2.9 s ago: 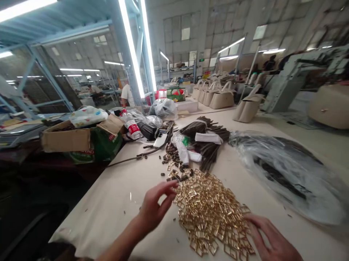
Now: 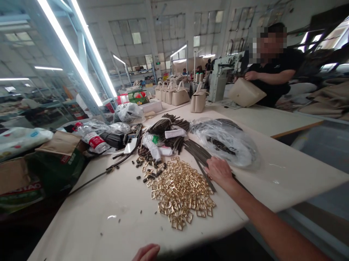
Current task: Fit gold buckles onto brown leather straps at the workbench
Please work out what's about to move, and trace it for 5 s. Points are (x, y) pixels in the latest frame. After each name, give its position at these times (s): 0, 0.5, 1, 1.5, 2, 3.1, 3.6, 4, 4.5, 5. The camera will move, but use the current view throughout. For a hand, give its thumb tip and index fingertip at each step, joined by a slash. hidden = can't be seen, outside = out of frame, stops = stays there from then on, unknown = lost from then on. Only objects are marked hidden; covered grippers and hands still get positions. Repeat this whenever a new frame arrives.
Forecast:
pair of brown leather straps: (210, 164) (212, 156) (192, 214) (181, 256) (169, 255) outside outside outside (214, 203) outside
right hand: (205, 166)/(209, 166) (214, 158)/(213, 157) (202, 222)/(201, 221) outside (167, 256)/(162, 258) outside outside outside (199, 215)/(196, 207) outside/(194, 258)

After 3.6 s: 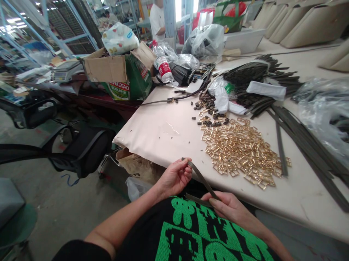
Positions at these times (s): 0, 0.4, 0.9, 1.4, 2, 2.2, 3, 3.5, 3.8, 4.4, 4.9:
pair of brown leather straps: (210, 191) (216, 188) (330, 189) (245, 215) (229, 187) (229, 188) (227, 187) (221, 186) (217, 189) (217, 188) (214, 190)
left hand: (189, 159)/(189, 160) (187, 157)/(190, 156) (258, 202)/(256, 213) (231, 213)/(233, 219) (210, 174)/(204, 178) (211, 175)/(205, 179) (221, 186)/(217, 186) (204, 164)/(203, 161) (197, 154)/(200, 157) (205, 169)/(207, 164) (209, 172)/(203, 169)
right hand: (207, 198)/(200, 204) (216, 191)/(206, 191) (287, 182)/(287, 174) (243, 218)/(234, 197) (222, 188)/(216, 189) (224, 191)/(216, 190) (219, 188)/(218, 193) (217, 188)/(215, 199) (212, 193)/(213, 206) (213, 188)/(206, 194) (215, 190)/(211, 189)

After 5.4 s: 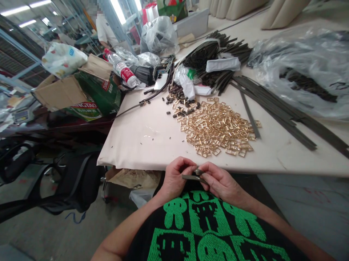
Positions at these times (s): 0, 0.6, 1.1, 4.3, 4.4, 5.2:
pair of brown leather straps: (197, 175) (198, 176) (204, 168) hidden hidden hidden
bunch of brown leather straps: (281, 111) (281, 111) (281, 111) (308, 75) (302, 81) (215, 164)
right hand: (200, 173)/(199, 176) (204, 173)/(198, 174) (209, 170)/(204, 171) (285, 70)/(287, 72) (277, 76)/(273, 87) (208, 173)/(217, 185)

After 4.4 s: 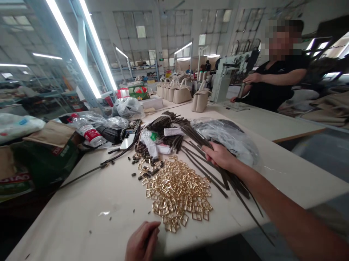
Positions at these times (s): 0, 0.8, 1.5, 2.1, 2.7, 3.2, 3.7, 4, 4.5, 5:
bunch of brown leather straps: (214, 153) (178, 250) (180, 246) (180, 234) (222, 214) outside outside (183, 250) (182, 257) (187, 251)
right hand: (202, 148)/(204, 153) outside outside (175, 244)/(173, 244) (200, 216)/(200, 215) outside/(215, 256) outside outside outside outside

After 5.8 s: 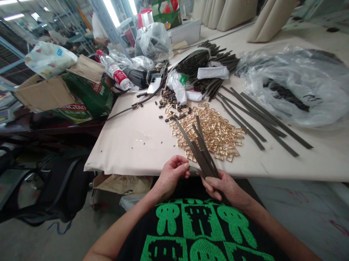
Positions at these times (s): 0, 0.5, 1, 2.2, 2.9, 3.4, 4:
bunch of brown leather straps: (208, 167) (200, 174) (197, 176) (203, 178) (198, 181) (196, 180) (194, 178)
left hand: (191, 164)/(188, 165) (181, 156)/(181, 155) (187, 165)/(185, 164) (178, 165)/(178, 166) (191, 175)/(191, 171) (179, 164)/(178, 164) (180, 164)/(180, 167)
right hand: (204, 178)/(203, 182) (201, 187)/(197, 186) (198, 190)/(198, 191) (199, 189)/(188, 177) (194, 194)/(186, 183) (198, 198)/(193, 192) (196, 197)/(202, 198)

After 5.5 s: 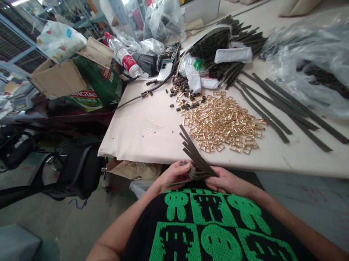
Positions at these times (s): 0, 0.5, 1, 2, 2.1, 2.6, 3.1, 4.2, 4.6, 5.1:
bunch of brown leather straps: (202, 167) (204, 164) (213, 158) (218, 152) (218, 152) (212, 155) (212, 156) (213, 156) (214, 157) (213, 163)
left hand: (190, 165)/(191, 168) (200, 172)/(197, 170) (204, 173)/(203, 170) (209, 167)/(213, 166) (207, 167)/(215, 160) (203, 165)/(207, 164) (198, 166)/(199, 166) (195, 164)/(203, 161) (195, 164)/(197, 167) (197, 165)/(193, 163)
right hand: (203, 182)/(202, 180) (205, 180)/(200, 174) (208, 172)/(204, 168) (205, 157)/(207, 155) (205, 158)/(207, 156) (203, 164)/(203, 161) (205, 165)/(201, 160) (206, 166)/(202, 160) (208, 168)/(202, 162) (214, 172)/(208, 167)

